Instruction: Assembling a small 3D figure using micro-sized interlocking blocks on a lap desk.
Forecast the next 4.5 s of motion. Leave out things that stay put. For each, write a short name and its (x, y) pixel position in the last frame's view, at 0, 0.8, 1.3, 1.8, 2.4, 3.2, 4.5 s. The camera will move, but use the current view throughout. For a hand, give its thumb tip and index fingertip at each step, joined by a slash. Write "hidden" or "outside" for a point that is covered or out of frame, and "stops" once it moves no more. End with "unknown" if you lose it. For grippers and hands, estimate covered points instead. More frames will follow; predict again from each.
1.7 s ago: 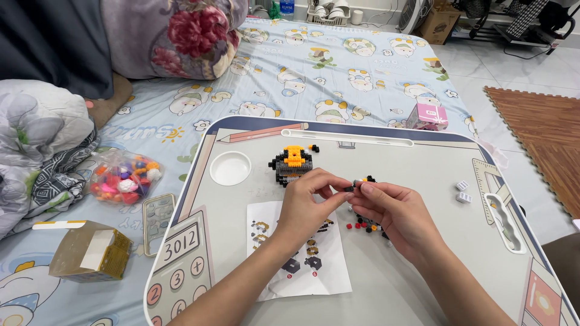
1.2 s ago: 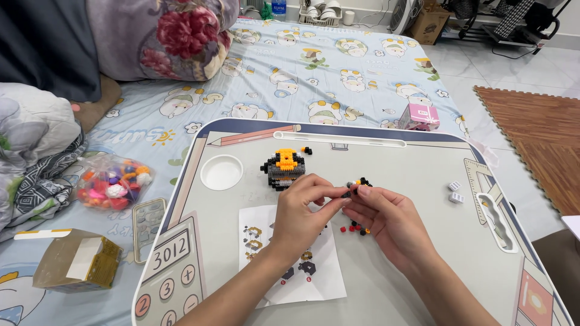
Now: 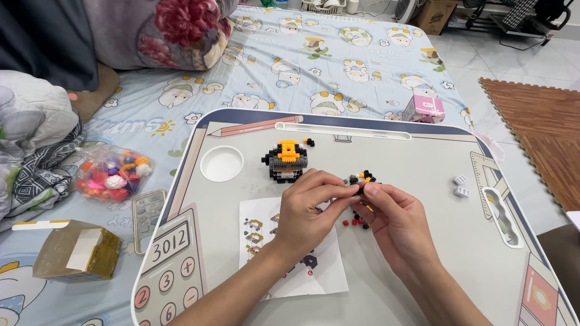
small black block piece: (354, 190) (354, 186) (372, 199) (373, 197) (370, 200) (371, 201) (367, 183)
tiny black block: (362, 187) (392, 199) (386, 206) (385, 210) (382, 214) (382, 214) hidden
left hand: (355, 193)/(357, 189) (358, 194)/(355, 184) (373, 205)/(376, 194) (373, 201)/(373, 191) (373, 201)/(373, 193) (372, 202)/(372, 193) (370, 189)/(372, 182)
right hand: (369, 189)/(363, 191) (399, 198)/(389, 191) (389, 211)/(387, 207) (392, 210)/(384, 208) (390, 214)/(382, 211) (389, 213)/(381, 212) (375, 185)/(374, 179)

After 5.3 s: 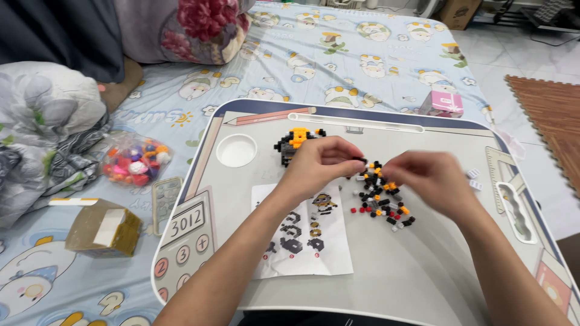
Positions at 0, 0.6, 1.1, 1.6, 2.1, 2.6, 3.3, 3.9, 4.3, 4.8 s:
left hand: (362, 168)/(362, 154) (354, 169)/(358, 155) (351, 172)/(361, 160) (363, 181)/(366, 163) (367, 175)/(364, 168) (366, 174)/(361, 165) (366, 174)/(359, 165) (367, 175)/(360, 167) (359, 162)/(352, 155) (360, 168)/(364, 154)
right hand: (384, 174)/(382, 169) (362, 181)/(362, 176) (383, 164)/(376, 154) (377, 165)/(374, 157) (377, 163)/(370, 159) (374, 163)/(368, 160) (374, 163)/(368, 160) (371, 161)/(370, 156) (366, 147)/(364, 141) (389, 142)/(388, 129)

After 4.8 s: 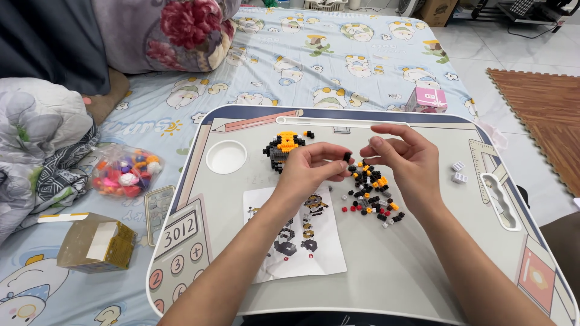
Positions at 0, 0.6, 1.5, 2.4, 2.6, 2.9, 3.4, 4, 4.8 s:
small black block piece: (347, 157) (350, 165) (349, 163) (349, 163) (349, 164) (351, 164) (352, 171) (351, 172) (346, 175)
left hand: (347, 167)/(349, 154) (350, 175)/(354, 166) (351, 173)/(351, 165) (351, 175)/(351, 166) (351, 176)/(351, 167) (351, 176)/(353, 167) (349, 169)/(348, 167) (349, 172)/(349, 173) (343, 170)/(344, 170)
right hand: (373, 141)/(371, 128) (363, 153)/(358, 147) (353, 154)/(343, 155) (352, 155)/(343, 156) (353, 155)/(345, 155) (352, 157)/(346, 154) (352, 166)/(346, 149) (353, 180)/(348, 164) (362, 172)/(362, 159)

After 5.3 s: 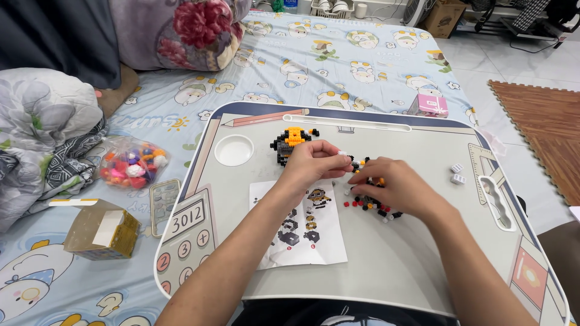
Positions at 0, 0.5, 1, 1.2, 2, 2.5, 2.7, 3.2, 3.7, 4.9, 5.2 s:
small black block piece: (351, 160) (351, 159) (352, 157) (350, 154) (357, 169) stops
left hand: (349, 160)/(346, 158) (351, 157)/(351, 152) (352, 160)/(351, 152) (351, 155)/(351, 148) (354, 179)/(357, 162) (352, 179)/(352, 162) (353, 175)/(353, 157) (352, 175)/(353, 158) (354, 175)/(354, 158) (358, 177)/(355, 162) (358, 177)/(354, 162)
right hand: (354, 191)/(351, 185) (387, 218)/(381, 217) (405, 208)/(398, 203) (398, 187)/(389, 185) (380, 177)/(380, 167) (378, 166)/(378, 173) (368, 171)/(361, 166) (365, 168)/(362, 161) (364, 167)/(362, 163) (361, 170)/(360, 168) (361, 172)/(360, 169)

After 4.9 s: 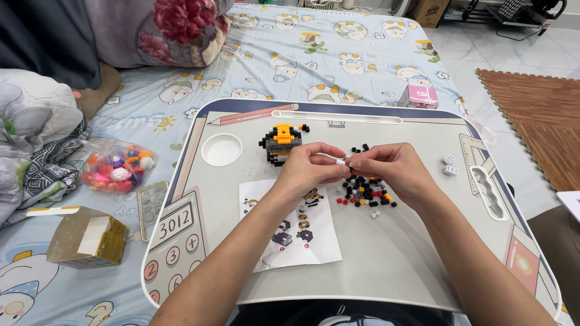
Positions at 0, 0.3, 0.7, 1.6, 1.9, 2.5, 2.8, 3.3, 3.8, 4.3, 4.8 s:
left hand: (349, 172)/(346, 157) (349, 173)/(345, 157) (347, 173)/(344, 156) (345, 163)/(341, 152) stops
right hand: (352, 165)/(351, 163) (352, 167)/(351, 164) (352, 165)/(351, 162) (347, 174)/(348, 156) (346, 173)/(345, 159) (348, 167)/(345, 156) (345, 169)/(343, 153) (346, 168)/(344, 154) (349, 166)/(350, 154) stops

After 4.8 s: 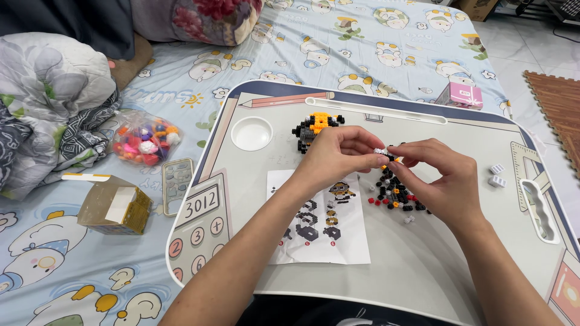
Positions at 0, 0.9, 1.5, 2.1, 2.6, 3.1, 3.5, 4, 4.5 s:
small black block piece: (391, 157) (392, 142) (364, 106) (327, 114) (327, 116) hidden hidden hidden hidden
tiny white block: (381, 151) (385, 136) (357, 101) (322, 110) (324, 111) hidden hidden hidden hidden
left hand: (388, 160)/(384, 150) (350, 104)/(350, 101) (329, 145)/(320, 110) (325, 137)/(323, 103) (318, 117)/(323, 110) (322, 118)/(323, 109) (322, 117)/(324, 116) (326, 115)/(325, 110) (328, 116)/(327, 111)
right hand: (391, 164)/(391, 152) (395, 151)/(395, 134) (367, 116)/(367, 96) (331, 123)/(329, 106) (339, 121)/(329, 111) (343, 122)/(330, 121) (344, 125)/(330, 118) (344, 127)/(330, 121) (339, 124)/(330, 121)

